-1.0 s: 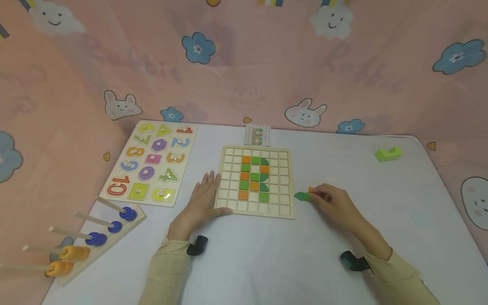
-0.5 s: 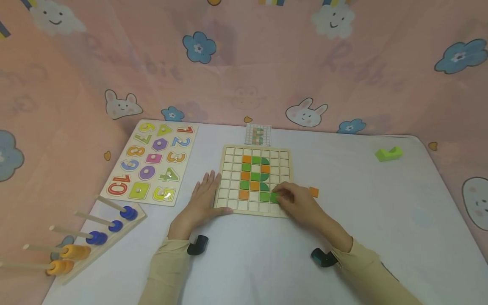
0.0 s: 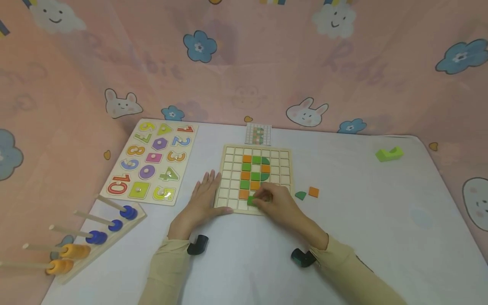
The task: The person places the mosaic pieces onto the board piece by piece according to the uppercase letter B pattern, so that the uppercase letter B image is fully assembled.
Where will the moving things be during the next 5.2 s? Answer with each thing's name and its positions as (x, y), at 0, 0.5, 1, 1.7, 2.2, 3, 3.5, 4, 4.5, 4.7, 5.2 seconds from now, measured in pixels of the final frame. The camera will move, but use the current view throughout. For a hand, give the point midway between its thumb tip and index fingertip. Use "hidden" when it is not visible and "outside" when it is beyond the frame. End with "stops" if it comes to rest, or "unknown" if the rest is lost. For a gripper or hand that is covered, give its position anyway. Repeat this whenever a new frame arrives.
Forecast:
light green square tile: (251, 201) (241, 204) stops
orange square tile: (313, 192) (313, 192) (313, 192) (313, 192) (310, 195) (296, 192) (261, 201) (253, 203) stops
right hand: (260, 201) (250, 204) (256, 205) (304, 193) (316, 196) (301, 192) (269, 200) (261, 202) (263, 203) (275, 200) (303, 196)

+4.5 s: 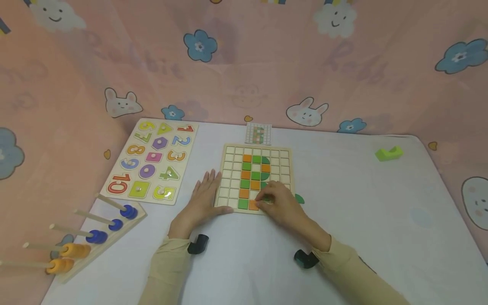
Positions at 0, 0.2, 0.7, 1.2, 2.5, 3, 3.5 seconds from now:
dark green quarter-circle tile: (300, 199) (300, 199) (300, 199) (300, 197) (264, 205) (263, 206) hidden
right hand: (263, 203) (275, 199) (303, 195) (303, 197) (272, 204) (273, 202) unknown

